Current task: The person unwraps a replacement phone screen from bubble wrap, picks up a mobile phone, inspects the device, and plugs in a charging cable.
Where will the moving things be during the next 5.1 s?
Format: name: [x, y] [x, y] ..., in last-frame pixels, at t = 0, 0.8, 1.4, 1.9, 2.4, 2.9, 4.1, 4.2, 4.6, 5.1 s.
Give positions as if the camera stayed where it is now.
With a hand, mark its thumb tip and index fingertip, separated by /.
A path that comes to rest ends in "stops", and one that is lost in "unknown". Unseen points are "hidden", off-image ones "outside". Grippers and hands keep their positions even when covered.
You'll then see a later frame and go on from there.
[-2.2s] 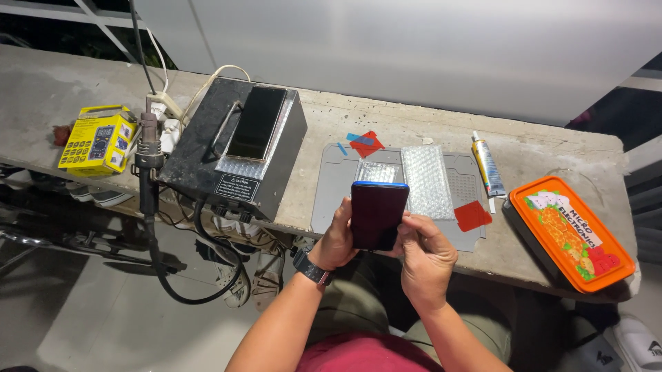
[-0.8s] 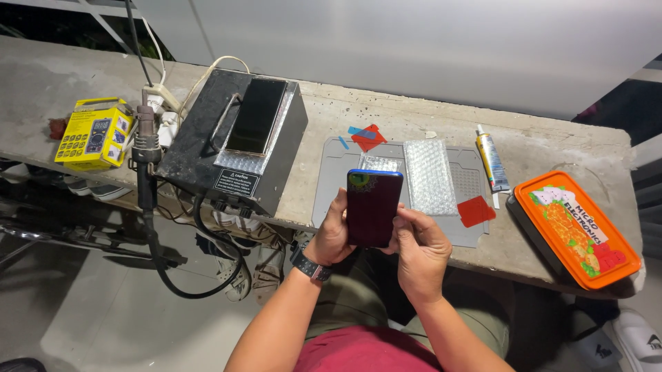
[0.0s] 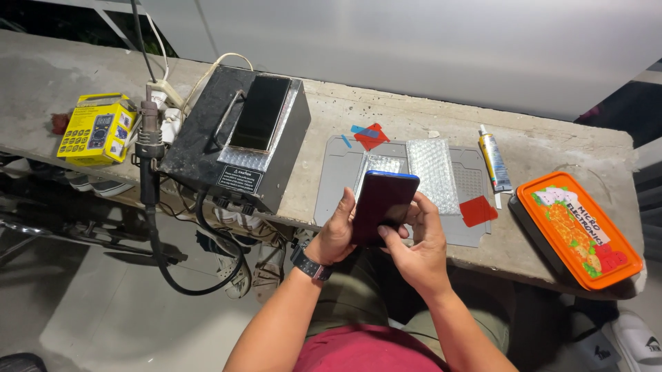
left hand: [349, 189]/[395, 195] [342, 179]/[389, 181] [347, 185]/[390, 190] [351, 186]/[396, 192] [354, 189]/[395, 190] [353, 189]/[394, 192] [358, 189]/[403, 194] [357, 189]/[401, 193] stops
right hand: [385, 229]/[408, 193] [375, 238]/[405, 185] [402, 225]/[406, 211] [406, 225]/[410, 213] stops

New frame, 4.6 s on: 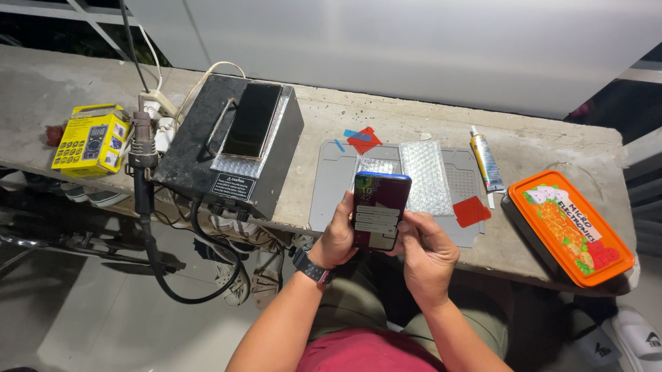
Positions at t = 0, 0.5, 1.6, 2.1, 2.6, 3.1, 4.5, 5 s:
blue smartphone: [380, 211] [378, 211] [374, 212] [378, 211] [379, 203] [378, 204] [354, 195] [350, 193]
left hand: [351, 189]/[393, 193] [349, 191]/[390, 195] [345, 193]/[391, 200] [347, 190]/[391, 195] [350, 186]/[395, 189] [350, 193]/[393, 189] [325, 179]/[376, 200] [321, 175]/[371, 197]
right hand: [402, 224]/[403, 214] [402, 224]/[403, 214] [397, 225]/[398, 215] [404, 224]/[403, 213] [376, 242]/[379, 213] [370, 249]/[368, 225] [415, 229]/[417, 248] [414, 229]/[416, 245]

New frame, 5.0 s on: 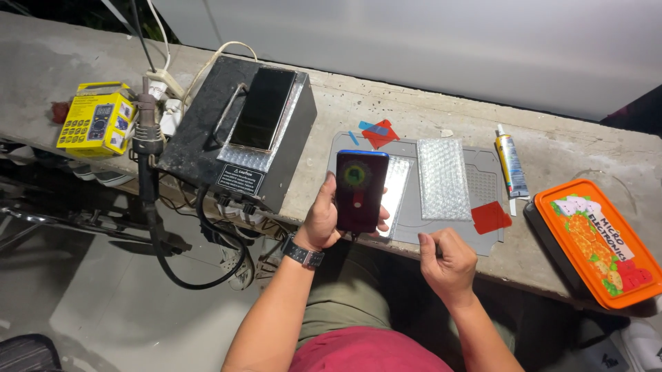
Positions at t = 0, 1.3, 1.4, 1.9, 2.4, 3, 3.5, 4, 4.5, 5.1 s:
blue smartphone: [360, 192] [336, 184] [337, 185] [364, 188] [393, 170] [374, 190] [385, 188] [413, 181] [413, 181] [407, 181]
black charging cable: [353, 239] [319, 237] [320, 238] [343, 246] [361, 236] [362, 249] [358, 252] [367, 240] [385, 232] [381, 230]
left hand: [330, 172]/[382, 197] [306, 167]/[320, 166] [307, 167]/[323, 170] [340, 176]/[356, 188] [307, 174]/[356, 193] [336, 175]/[326, 160] [351, 194]/[358, 181] [368, 208]/[384, 228] [379, 221]/[384, 236] [374, 220]/[381, 234]
right hand: [425, 233]/[426, 250] [423, 230]/[422, 243] [428, 227]/[424, 234] [380, 214]/[363, 200] [408, 194]/[394, 187] [396, 208]/[379, 203] [409, 203]/[386, 190] [457, 170]/[402, 152] [455, 175]/[395, 159] [452, 171]/[396, 160]

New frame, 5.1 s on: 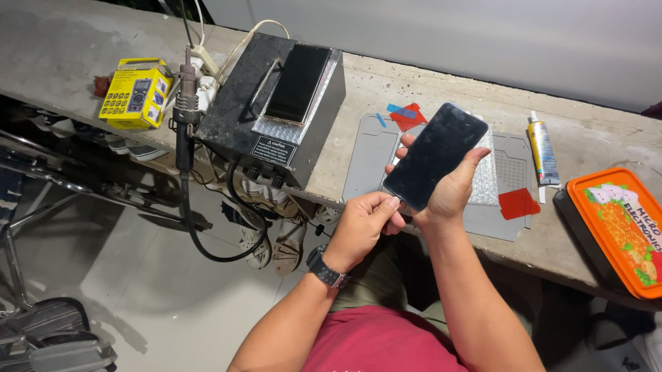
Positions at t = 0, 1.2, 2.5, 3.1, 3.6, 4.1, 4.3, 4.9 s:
blue smartphone: [435, 156] [406, 153] [342, 140] [320, 148] [346, 146] [346, 148] [352, 150] [350, 153]
black charging cable: [402, 210] [268, 284] [208, 246] stops
left hand: [397, 197]/[403, 211] [252, 297]/[246, 291] [201, 84]/[196, 100] [223, 80]/[210, 74] [230, 79]/[220, 77] [222, 71]/[211, 69] [227, 70]/[209, 69] [195, 111]/[206, 104]
right hand: [482, 146]/[425, 134] [459, 154]/[383, 134] [373, 118]/[331, 114] [339, 129]/[313, 129] [372, 132]/[341, 120] [374, 134]/[340, 120] [381, 133]/[345, 128] [381, 125]/[345, 122]

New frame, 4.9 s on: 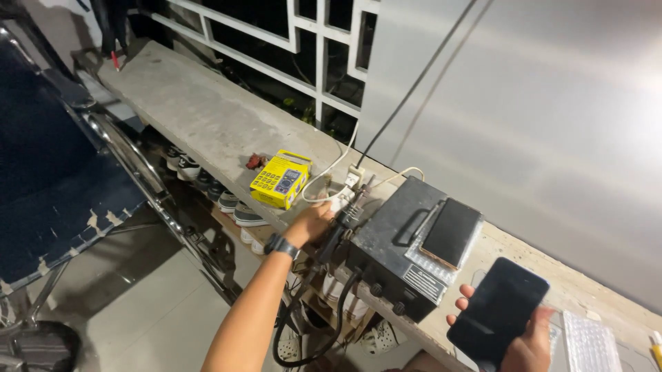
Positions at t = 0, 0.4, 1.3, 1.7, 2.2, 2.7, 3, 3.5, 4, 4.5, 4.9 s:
blue smartphone: [499, 312] [518, 326] outside outside outside outside outside outside outside outside [614, 369]
bubble wrap sleeve: [592, 345] [592, 345] [592, 345] [585, 360] [649, 365] [617, 325] [605, 316] [633, 346] [623, 325] [614, 350] [612, 366]
left hand: [329, 211]/[335, 208] [352, 225]/[352, 221] [595, 343]/[578, 314] [588, 348]/[572, 292] [651, 341]/[644, 330] [601, 288]/[597, 284] [580, 282]/[578, 277] [624, 310]/[625, 305] [633, 335]/[658, 331] [634, 369]/[649, 362] outside
right hand: [556, 305]/[489, 279] [575, 321]/[505, 289] outside outside outside outside outside outside outside outside outside

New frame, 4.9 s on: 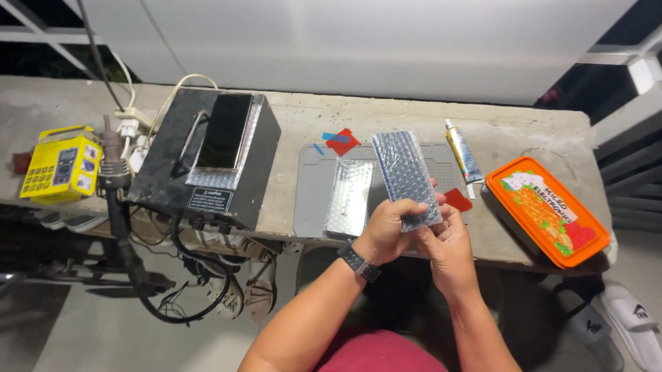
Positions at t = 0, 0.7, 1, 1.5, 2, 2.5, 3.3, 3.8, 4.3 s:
blue smartphone: [408, 181] [314, 199] stops
bubble wrap sleeve: [405, 179] [313, 198] stops
left hand: [427, 209]/[436, 182] [313, 215]/[305, 197] [310, 211]/[291, 189] [354, 225]/[356, 210] [376, 236]/[379, 217] [371, 227]/[381, 210] [363, 193]/[355, 212] [359, 222]/[347, 237] [341, 209]/[332, 196]
right hand: [414, 222]/[430, 207] [383, 218]/[383, 205] [383, 219]/[380, 210] [420, 214]/[416, 204] [491, 227]/[488, 218] [433, 236]/[427, 230] [413, 200]/[418, 166] [422, 221]/[429, 202] [411, 213]/[414, 217]

